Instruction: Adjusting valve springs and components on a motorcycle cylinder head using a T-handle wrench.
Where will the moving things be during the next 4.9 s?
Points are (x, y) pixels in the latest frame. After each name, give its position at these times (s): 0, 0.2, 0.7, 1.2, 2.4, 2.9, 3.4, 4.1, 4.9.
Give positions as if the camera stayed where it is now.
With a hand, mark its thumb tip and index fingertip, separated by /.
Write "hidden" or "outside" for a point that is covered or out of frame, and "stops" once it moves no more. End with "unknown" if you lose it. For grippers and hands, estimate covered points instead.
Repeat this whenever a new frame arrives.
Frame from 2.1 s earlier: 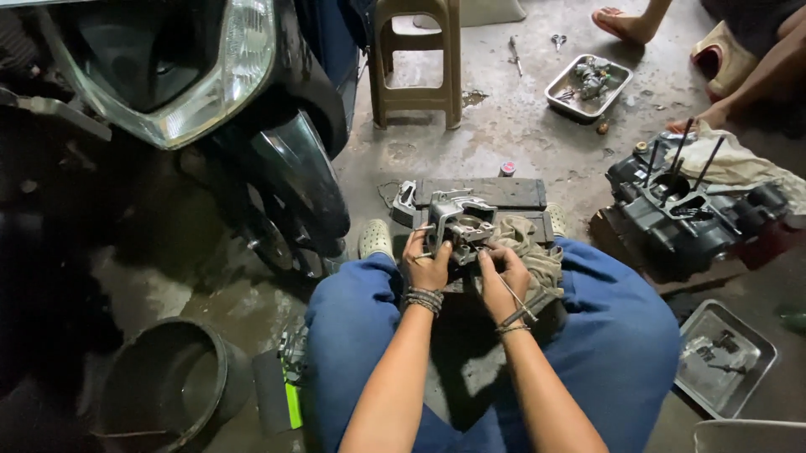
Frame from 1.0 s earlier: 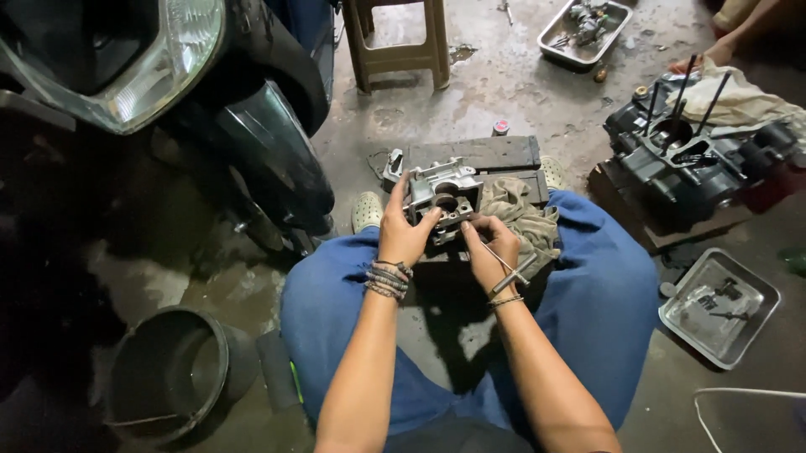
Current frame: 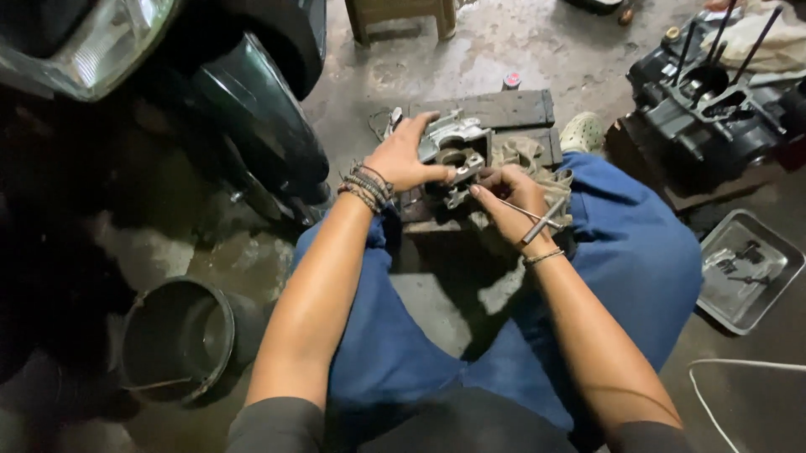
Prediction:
aluminum cylinder head: (453, 156) (451, 159) (451, 171) (452, 173) (457, 164) (455, 164) (454, 165) (459, 160) (502, 176)
T-handle wrench: (525, 213) (506, 219) (509, 224) (519, 222) (513, 213) (505, 216) (515, 216) (537, 233) (564, 253)
left hand: (451, 175)/(436, 114) (448, 168)/(429, 126) (449, 165)/(428, 140) (457, 159)/(432, 143) (464, 155)/(435, 126) (460, 155)/(434, 132) (456, 151)/(429, 135) (463, 149)/(438, 134) (493, 164)/(470, 145)
right hand: (472, 190)/(481, 189) (473, 192)/(487, 194) (471, 196)/(477, 205) (472, 197)/(478, 209) (478, 186)/(481, 199) (467, 196)/(469, 208) (481, 187)/(480, 199) (480, 196)/(486, 209) (511, 219)/(509, 237)

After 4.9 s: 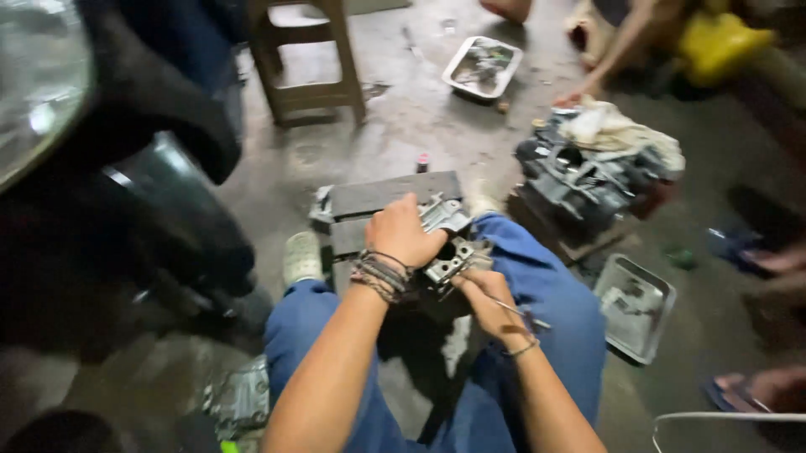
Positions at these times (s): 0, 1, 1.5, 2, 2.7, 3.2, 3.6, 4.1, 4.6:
aluminum cylinder head: (446, 243) (376, 238) (388, 244) (417, 240) (389, 242) (380, 242) stops
T-handle wrench: (509, 308) (450, 297) (437, 304) (476, 299) (491, 300) (497, 283) (481, 311) (432, 292) (434, 281)
left hand: (437, 233)/(413, 216) (366, 237)/(344, 212) (383, 240)/(362, 218) (409, 234)/(390, 209) (372, 239)/(357, 219) (362, 242)/(352, 219) (359, 241)/(351, 221) (363, 236)/(353, 215) (365, 236)/(356, 212)
right hand: (458, 281)/(459, 298) (418, 273)/(422, 273) (412, 277)/(413, 281) (439, 265)/(442, 277) (441, 273)/(440, 256) (464, 270)/(454, 260) (447, 294)/(442, 281) (405, 267)/(403, 262) (411, 265)/(409, 259)

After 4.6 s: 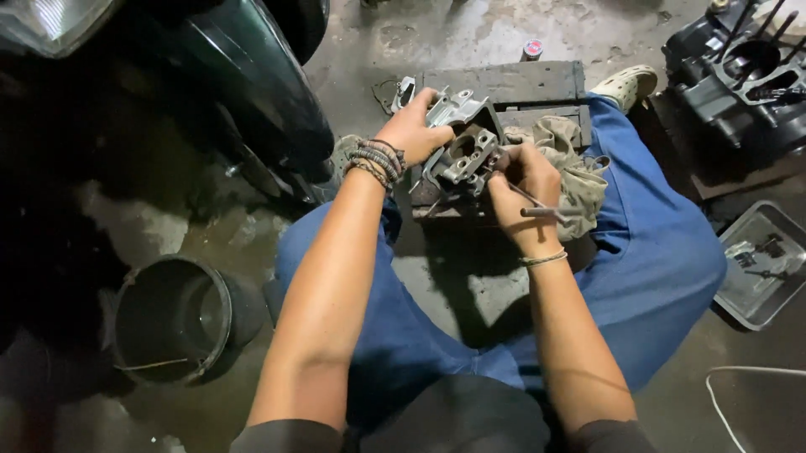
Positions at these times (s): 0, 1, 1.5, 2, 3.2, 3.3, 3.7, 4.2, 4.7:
aluminum cylinder head: (462, 145) (458, 146) (457, 145) (454, 146) (459, 141) (458, 141) (453, 140) stops
T-handle wrench: (528, 198) (500, 225) (514, 220) (506, 212) (519, 214) (504, 223) (500, 219) (504, 206) (513, 201)
left hand: (452, 134)/(443, 103) (443, 132)/(445, 94) (448, 127)/(448, 92) (440, 132)/(443, 94) (448, 120)/(444, 92) (446, 126)/(446, 89) stops
right hand: (501, 175)/(501, 168) (483, 188)/(479, 186) (485, 192)/(478, 188) (482, 190)/(476, 183) (494, 181)/(488, 176) (485, 185)/(477, 177) (484, 181)/(475, 176) (473, 179)/(465, 174) (479, 177)/(470, 169)

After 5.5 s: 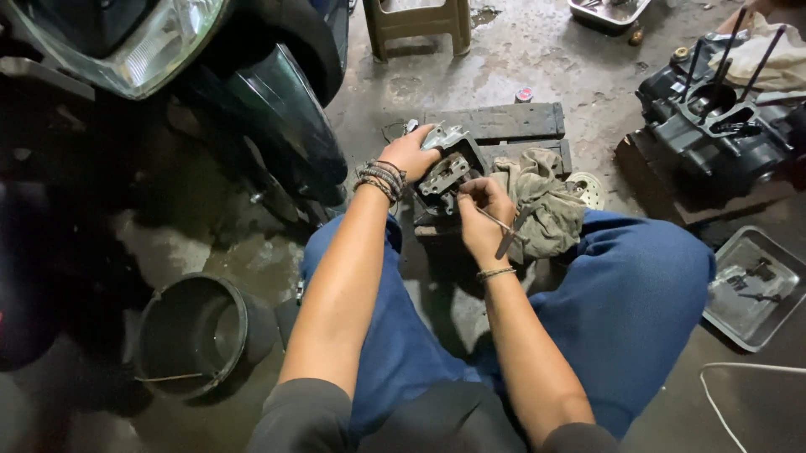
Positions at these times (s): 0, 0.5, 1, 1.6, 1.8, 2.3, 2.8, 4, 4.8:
T-handle wrench: (499, 223) (501, 222) (506, 222) (512, 230) (492, 241) (509, 232) (488, 239) (495, 246) (581, 257)
left hand: (438, 153)/(433, 128) (435, 151)/(430, 127) (440, 156)/(433, 131) (451, 164)/(443, 135) (448, 163)/(446, 135) (444, 164)/(445, 131) (447, 166)/(447, 132) (447, 173)/(453, 136) (440, 162)/(435, 131)
right hand: (465, 197)/(460, 189) (466, 194)/(464, 186) (474, 200)/(469, 193) (485, 204)/(482, 200) (471, 212)/(464, 211) (477, 211)/(473, 205) (459, 214)/(454, 211) (461, 222)/(460, 215) (568, 198)/(557, 197)

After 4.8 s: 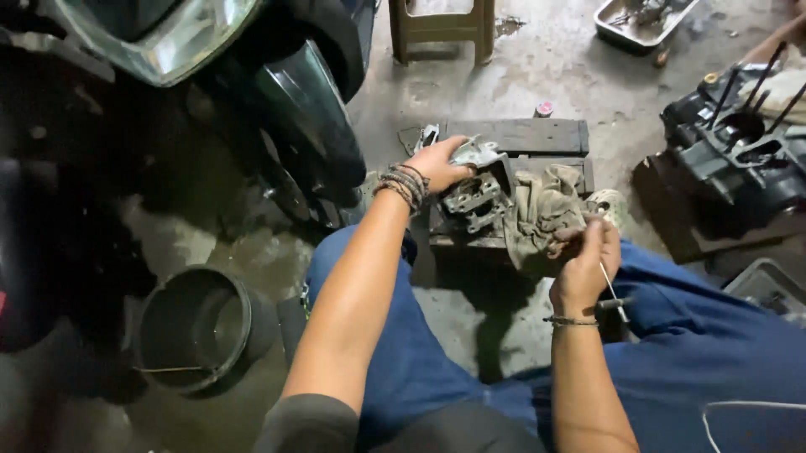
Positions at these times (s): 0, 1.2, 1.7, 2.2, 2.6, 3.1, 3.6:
aluminum cylinder head: (476, 186) (508, 197) (542, 177) (577, 206) (591, 208) (527, 142) (550, 122)
T-handle wrench: (608, 283) (565, 272) (608, 241) (656, 264) (692, 277) (625, 187) (623, 172)
left hand: (468, 173)/(465, 141) (506, 198)/(507, 160) (538, 223)/(575, 212) (603, 245)/(635, 250) (584, 256)/(607, 182) (471, 106)/(470, 76) (505, 83)/(503, 54)
right hand: (600, 222)/(588, 220) (544, 222)/(544, 211) (578, 207)/(569, 199) (617, 213)/(609, 218) (648, 204)/(636, 208) (583, 136)/(569, 145) (602, 115)/(594, 124)

